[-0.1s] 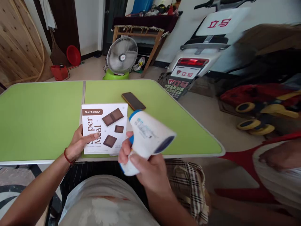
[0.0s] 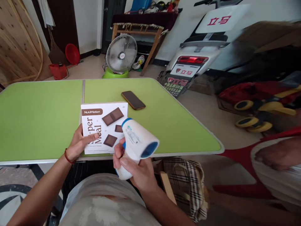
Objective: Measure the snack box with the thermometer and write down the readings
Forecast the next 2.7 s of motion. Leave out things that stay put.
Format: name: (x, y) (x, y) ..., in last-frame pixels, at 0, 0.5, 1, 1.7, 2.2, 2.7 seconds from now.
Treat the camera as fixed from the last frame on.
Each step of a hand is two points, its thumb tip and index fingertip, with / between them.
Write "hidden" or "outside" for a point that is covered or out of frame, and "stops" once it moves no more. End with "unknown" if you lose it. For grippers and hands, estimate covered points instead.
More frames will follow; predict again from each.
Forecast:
white and blue infrared thermometer: (135, 144) (116, 139) (120, 138) stops
right hand: (121, 157)/(122, 142) (106, 149)/(107, 143) (109, 147)/(111, 144) (106, 149)/(109, 146) stops

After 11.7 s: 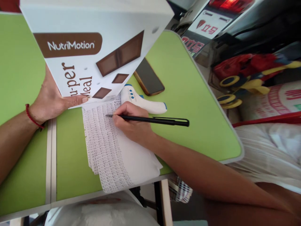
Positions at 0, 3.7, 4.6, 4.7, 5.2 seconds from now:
white NutriMotion snack box: hidden (87, 60) (96, 143) (93, 143) (95, 145)
black pen: (148, 120) (127, 132) hidden hidden hidden
right hand: (116, 117)/(118, 119) (130, 116)/(117, 115) unknown

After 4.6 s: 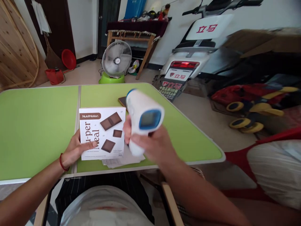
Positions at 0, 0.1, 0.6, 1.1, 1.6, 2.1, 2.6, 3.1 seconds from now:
white NutriMotion snack box: (102, 133) (101, 134) (102, 133) (101, 133) (101, 132) (101, 133) (101, 132) (89, 118)
white and blue infrared thermometer: (142, 118) (133, 142) (115, 144) (115, 144) (115, 144) (115, 144) (116, 144) (128, 128)
left hand: (96, 143)/(94, 131) (97, 145)/(95, 132) (99, 145)/(94, 131) (98, 146)/(95, 132) (98, 146)/(95, 132) (98, 146)/(95, 131) (98, 146)/(95, 131) (88, 133)/(88, 123)
right hand: (126, 134)/(127, 125) (118, 157)/(117, 148) (106, 154)/(106, 146) (106, 154)/(106, 154) (106, 154)/(106, 154) (105, 153)/(105, 151) (105, 154)/(104, 151) (130, 137)/(126, 132)

